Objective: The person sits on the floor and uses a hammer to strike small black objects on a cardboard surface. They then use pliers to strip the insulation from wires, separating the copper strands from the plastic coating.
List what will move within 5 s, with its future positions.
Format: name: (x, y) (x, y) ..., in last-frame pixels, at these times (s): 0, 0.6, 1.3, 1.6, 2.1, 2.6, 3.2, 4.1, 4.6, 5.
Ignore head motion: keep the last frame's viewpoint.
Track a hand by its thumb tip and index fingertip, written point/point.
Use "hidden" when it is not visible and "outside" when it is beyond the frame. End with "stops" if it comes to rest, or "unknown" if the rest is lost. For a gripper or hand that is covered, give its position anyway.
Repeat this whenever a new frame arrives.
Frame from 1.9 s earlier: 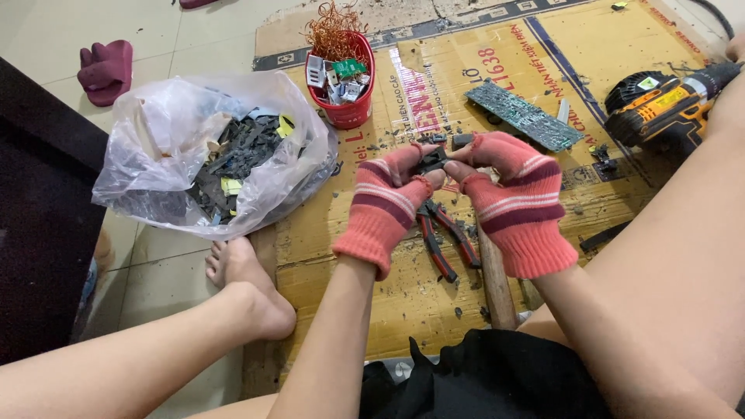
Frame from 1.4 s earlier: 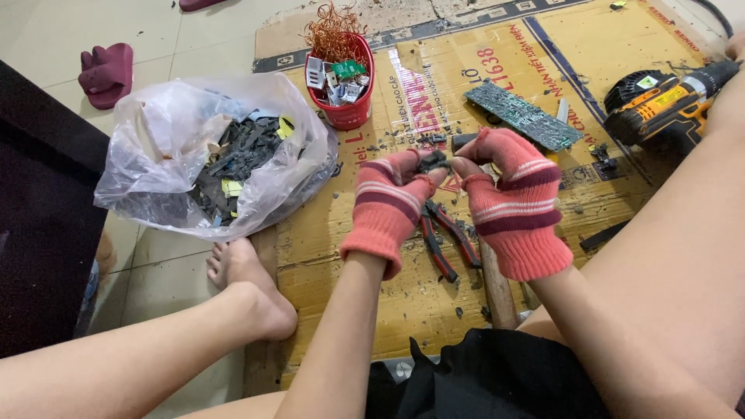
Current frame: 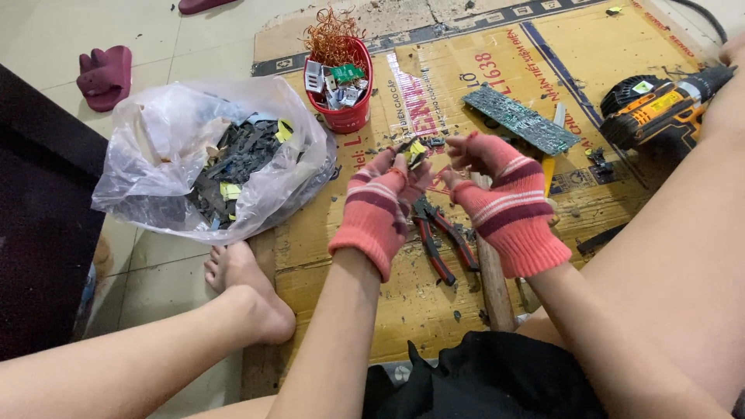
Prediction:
small black transformer coil: (413, 152) (431, 167) (449, 157) (444, 160) (447, 169) (465, 209) (462, 205) (384, 192) (375, 192) (364, 199)
short yellow tape strip: hidden hidden (455, 153) (451, 154) (450, 166) (473, 186) (483, 152) (237, 157) (246, 160) (255, 163)
left hand: (399, 156)/(394, 147) (432, 166)/(433, 142) (433, 161)/(435, 137) (437, 161)/(442, 138) (441, 147)/(453, 179) (471, 193)/(478, 195) (460, 222)/(473, 186) (369, 187)/(370, 188) (377, 193)/(370, 191) (371, 205)/(360, 197)
right hand: (442, 171)/(444, 152) (447, 163)/(450, 175) (511, 136)/(500, 130) (449, 157)/(457, 148) (451, 159)/(462, 172) (484, 149)/(482, 161) (499, 140)/(502, 142) (229, 152)/(225, 151) (233, 154)/(230, 155) (240, 144)/(233, 146)

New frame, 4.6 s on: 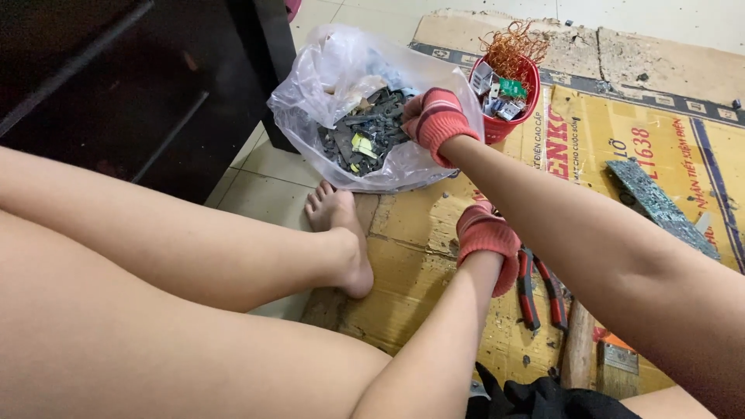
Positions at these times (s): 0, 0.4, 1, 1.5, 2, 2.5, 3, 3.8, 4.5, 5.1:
small black transformer coil: (495, 212) (493, 215) (577, 194) (607, 224) (613, 224) (613, 223) (602, 226) (614, 225) (658, 219) (661, 214)
long yellow tape strip: hidden hidden (577, 193) (612, 224) (619, 224) (621, 223) (616, 224) (640, 220) (664, 216) (666, 213)
left hand: (499, 214)/(488, 209) (502, 224)/(487, 211) (569, 201)/(575, 176) (597, 243)/(604, 194) (610, 247)/(613, 196) (607, 239)/(619, 199) (602, 231)/(629, 194) (606, 243)/(642, 210) (625, 243)/(627, 185) (643, 229)/(652, 200)
right hand: (406, 121)/(395, 120) (421, 116)/(405, 114) (635, 193)/(630, 190) (619, 245)/(617, 222) (621, 234)/(625, 211) (619, 227)/(627, 210) (610, 232)/(612, 231) (625, 236)/(636, 235) (646, 240)/(666, 196) (647, 250)/(679, 191)

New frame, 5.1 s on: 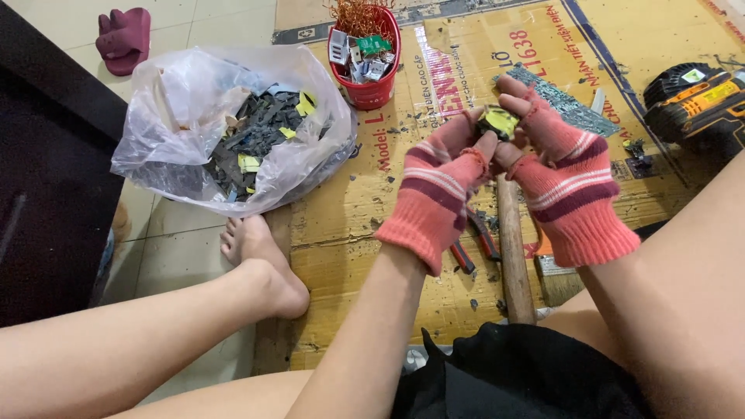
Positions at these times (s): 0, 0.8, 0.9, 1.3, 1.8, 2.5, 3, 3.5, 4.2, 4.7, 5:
small black transformer coil: (497, 122) (480, 145) (480, 150) (484, 153) (472, 147) (485, 161) (495, 165) (497, 166) (484, 172) (492, 194) (485, 219)
long yellow tape strip: (501, 120) (479, 142) (479, 147) (486, 150) (484, 136) (500, 138) (511, 139) (494, 149) (509, 151) (515, 166) (557, 97)
left hand: (490, 143)/(493, 110) (485, 167)/(476, 135) (482, 170)/(484, 131) (477, 169)/(485, 141) (476, 155)/(469, 132) (497, 139)/(477, 144) (491, 169)/(502, 148) (475, 149)/(491, 148) (495, 180)/(494, 168) (502, 222)/(492, 216) (492, 243)/(494, 215)
right hand: (499, 161)/(494, 97) (497, 145)/(501, 144) (498, 146)/(504, 150) (509, 148)/(500, 152) (519, 131)/(509, 128) (493, 147)/(490, 144) (527, 127)/(541, 134) (511, 137)/(517, 134) (539, 123)/(545, 128) (546, 133)/(549, 134) (585, 88)/(597, 77)

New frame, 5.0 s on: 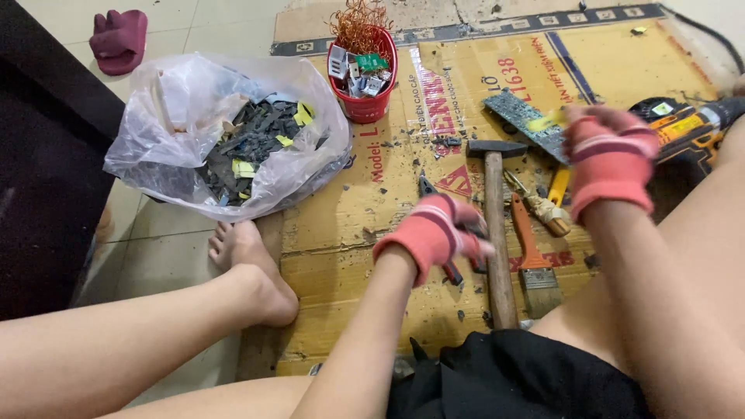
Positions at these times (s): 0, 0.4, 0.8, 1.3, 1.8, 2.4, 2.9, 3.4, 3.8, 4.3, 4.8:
small black transformer coil: (476, 233) (418, 199) (409, 178) (454, 173) (472, 162) (465, 182) (460, 197) (427, 150) (451, 177) (464, 174) (484, 198)
long yellow tape strip: (544, 121) (306, 116) (238, 137) stops
thin copper wire: hidden hidden hidden hidden (492, 160) hidden hidden hidden (472, 164) (483, 171) (507, 190)
left hand: (483, 256)/(485, 229) (430, 216)/(413, 195) (429, 190)/(419, 183) (474, 187)/(468, 160) (495, 173)/(474, 151) (429, 152)/(414, 170) (470, 204)/(470, 191) (446, 169)/(443, 156) (454, 170)/(443, 162) (462, 187)/(451, 172) (492, 202)/(500, 185)
right hand: (571, 114)/(581, 105) (293, 104)/(283, 87) (306, 80)/(300, 72) (465, 170)/(473, 177) (512, 131)/(502, 151) (501, 137)/(498, 170) (580, 107)/(568, 118) (452, 185)/(445, 198) (483, 144)/(470, 145) (537, 115)/(524, 124) (561, 114)/(556, 137)

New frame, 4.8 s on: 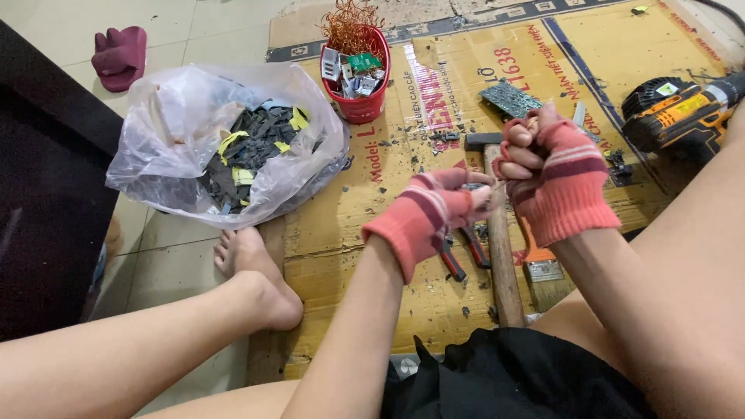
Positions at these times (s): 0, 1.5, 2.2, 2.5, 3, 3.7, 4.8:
small black transformer coil: (474, 190) (462, 160) (468, 166) (456, 186) (469, 192) (491, 195) (468, 188)
thin copper wire: (497, 180) (490, 161) (478, 168) (473, 171) (490, 154) (522, 158) (498, 174)
left hand: (481, 194)/(491, 176) (465, 159)/(462, 153) (480, 180)/(478, 155) (471, 156)/(469, 151) (471, 214)/(482, 168) (458, 221)/(485, 193) (463, 161)/(469, 163)
right hand: (548, 99)/(544, 123) (550, 108)/(541, 119) (503, 146)/(504, 134) (488, 165)/(480, 182) (498, 119)/(488, 139) (566, 92)/(563, 115) (569, 73)/(559, 95)

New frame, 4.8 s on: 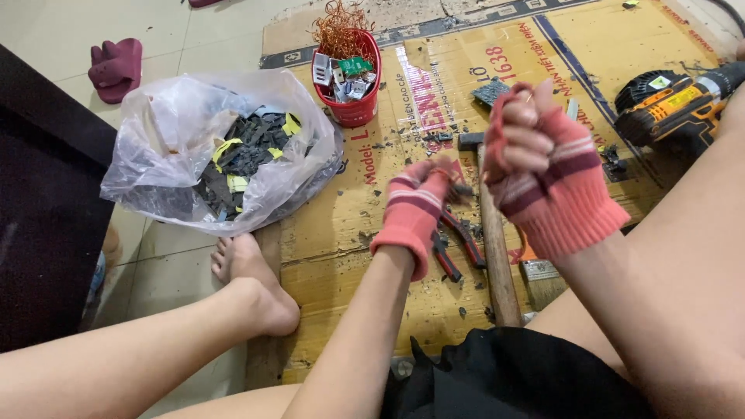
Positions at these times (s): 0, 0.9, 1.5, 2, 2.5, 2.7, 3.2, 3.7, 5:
small black transformer coil: (460, 190) (464, 179) (467, 171) (491, 193) (474, 203) hidden hidden hidden (483, 190)
thin copper wire: (487, 175) (491, 154) (493, 138) (518, 174) (513, 173) (518, 162) (511, 170) hidden (512, 153)
left hand: (453, 163)/(460, 165) (460, 220)/(469, 195) (449, 233)/(450, 223) (516, 191)/(520, 185) (469, 223)/(500, 198) (488, 183)/(498, 165) (440, 152)/(455, 184) (479, 177)/(470, 189) (478, 214)/(496, 157)
right hand: (550, 74)/(540, 95) (439, 186)/(431, 179) (502, 121)/(518, 130) (571, 82)/(544, 116) (608, 78)/(579, 108) (620, 79)/(589, 110) (600, 70)/(584, 103) (489, 129)/(497, 136) (531, 111)/(525, 137)

